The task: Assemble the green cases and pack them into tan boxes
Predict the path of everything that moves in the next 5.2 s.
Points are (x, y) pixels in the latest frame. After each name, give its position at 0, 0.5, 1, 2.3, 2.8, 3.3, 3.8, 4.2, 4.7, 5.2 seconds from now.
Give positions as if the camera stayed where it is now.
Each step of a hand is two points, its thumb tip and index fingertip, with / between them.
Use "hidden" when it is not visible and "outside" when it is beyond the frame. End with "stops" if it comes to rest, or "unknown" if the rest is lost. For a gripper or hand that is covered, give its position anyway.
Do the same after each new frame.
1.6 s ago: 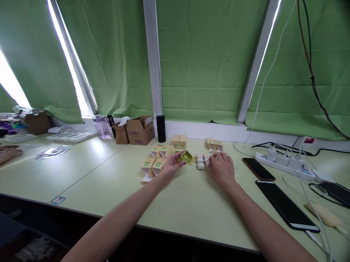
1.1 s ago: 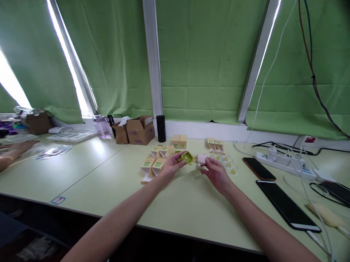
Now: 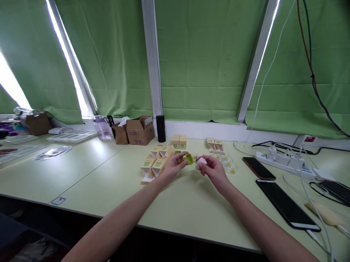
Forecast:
white earbud case: (201, 162) (199, 162) (198, 164) (197, 164) (197, 163) (195, 162) (195, 166) stops
left hand: (189, 162)/(189, 154) (191, 162)/(191, 156) (193, 166)/(192, 159) (196, 170)/(191, 165) (194, 168)/(193, 156) (193, 165)/(194, 155) (194, 165)/(197, 156) (194, 166)/(198, 159) (195, 166)/(196, 160) (197, 168)/(195, 161)
right hand: (198, 163)/(199, 159) (197, 164)/(197, 160) (195, 164)/(195, 164) (195, 164)/(195, 165) (196, 162)/(195, 160) (194, 165)/(195, 163) (196, 170)/(192, 161) stops

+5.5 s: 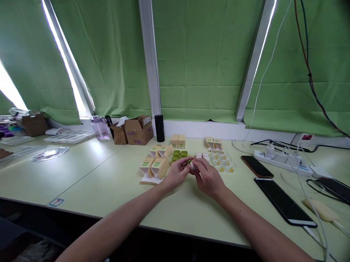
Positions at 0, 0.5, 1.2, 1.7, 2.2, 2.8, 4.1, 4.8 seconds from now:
left hand: (193, 165)/(194, 159) (197, 168)/(197, 159) (198, 168)/(197, 160) (198, 168)/(197, 160) (197, 168)/(196, 159) (193, 165)/(195, 156) (184, 161)/(187, 163) (193, 168)/(194, 158)
right hand: (195, 169)/(190, 162) (196, 169)/(190, 161) (196, 170)/(190, 164) (196, 170)/(191, 166) (196, 169)/(190, 164) (195, 168)/(191, 159) (201, 156)/(197, 161) (201, 157)/(197, 169)

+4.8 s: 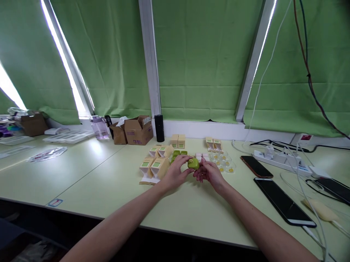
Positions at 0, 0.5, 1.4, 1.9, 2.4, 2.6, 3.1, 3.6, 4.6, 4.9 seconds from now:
green case with gold clasp: (193, 164) (186, 156) (183, 154) (182, 153) (182, 153) (183, 153) (184, 155) (186, 156) (189, 161) (191, 161)
clear plastic cover with yellow print: hidden hidden (213, 169) (203, 159) (203, 160) (204, 161) (196, 169) (195, 167) (194, 169) (194, 169)
left hand: (193, 168)/(194, 158) (187, 158)/(190, 159) (183, 154)/(186, 157) (182, 154)/(185, 156) (181, 154)/(185, 156) (182, 154)/(185, 156) (184, 155)/(186, 156) (186, 157)/(188, 159) (192, 162)/(190, 162) (192, 164)/(191, 161)
right hand: (201, 157)/(197, 169) (204, 161)/(204, 165) (217, 175)/(212, 168) (207, 161)/(203, 155) (208, 160)/(201, 152) (203, 161)/(202, 154) (193, 174)/(192, 163) (191, 170)/(193, 163) (190, 174)/(192, 164) (191, 174)/(192, 163)

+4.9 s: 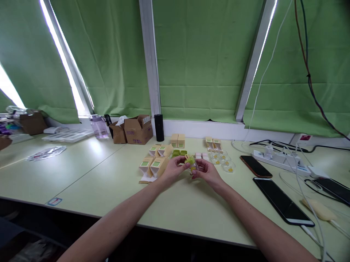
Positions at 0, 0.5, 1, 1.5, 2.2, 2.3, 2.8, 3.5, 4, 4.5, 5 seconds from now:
green case with gold clasp: (190, 161) (190, 163) (191, 162) (192, 162) (193, 161) (193, 160) (197, 159) (192, 161) (191, 164) (189, 165) (190, 172)
clear plastic cover with yellow print: (194, 169) (193, 169) (192, 168) (193, 167) (194, 166) (194, 164) (200, 163) (196, 165) (196, 165) (191, 170) (193, 177)
left hand: (192, 163)/(190, 161) (192, 166)/(190, 161) (192, 165)/(190, 159) (192, 165)/(189, 157) (193, 166)/(191, 159) (192, 164)/(190, 157) (186, 159)/(187, 158) (195, 167)/(192, 156) (194, 172)/(191, 158) (191, 174)/(193, 162) (194, 182)/(196, 170)
right hand: (191, 173)/(191, 163) (190, 172)/(192, 163) (191, 170)/(193, 159) (193, 167)/(195, 158) (194, 165)/(195, 159) (197, 163)/(195, 157) (203, 159)/(198, 155) (196, 164)/(198, 155) (198, 164)/(200, 155) (220, 151)/(215, 149) (209, 148)/(209, 151)

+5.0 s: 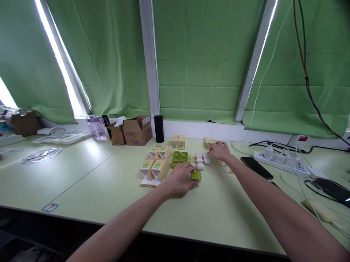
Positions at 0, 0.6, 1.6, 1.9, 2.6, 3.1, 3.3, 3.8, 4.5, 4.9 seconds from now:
green case with gold clasp: (195, 175) (196, 178) (201, 181) stops
small tan box with green label: (209, 142) (208, 143) (193, 146) (191, 142) (208, 160) (208, 163) (209, 161) (210, 160) (205, 152) (204, 153)
left hand: (197, 185)/(199, 173) (199, 180)/(199, 169) (189, 142)/(189, 149) (190, 147)/(188, 143) (191, 166)/(200, 166) (192, 166)/(195, 162) (191, 166)/(197, 160) (198, 167)/(197, 152) (195, 162)/(189, 148) (194, 159)/(188, 147)
right hand: (211, 149)/(210, 152) (209, 151)/(207, 151) (197, 179)/(188, 175) (205, 171)/(200, 166) (212, 167)/(208, 156) (213, 168)/(206, 161) (212, 170)/(208, 159) (208, 167)/(212, 153) (209, 168)/(210, 156) (207, 165)/(203, 156)

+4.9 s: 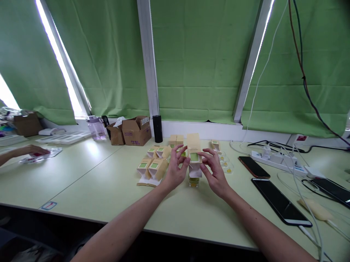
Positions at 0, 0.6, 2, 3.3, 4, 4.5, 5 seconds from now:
left hand: (189, 158)/(184, 147) (192, 164)/(193, 152) (193, 163)/(194, 155) (198, 171)/(194, 150) (194, 165)/(192, 152) (193, 163)/(190, 153) (193, 163)/(189, 154)

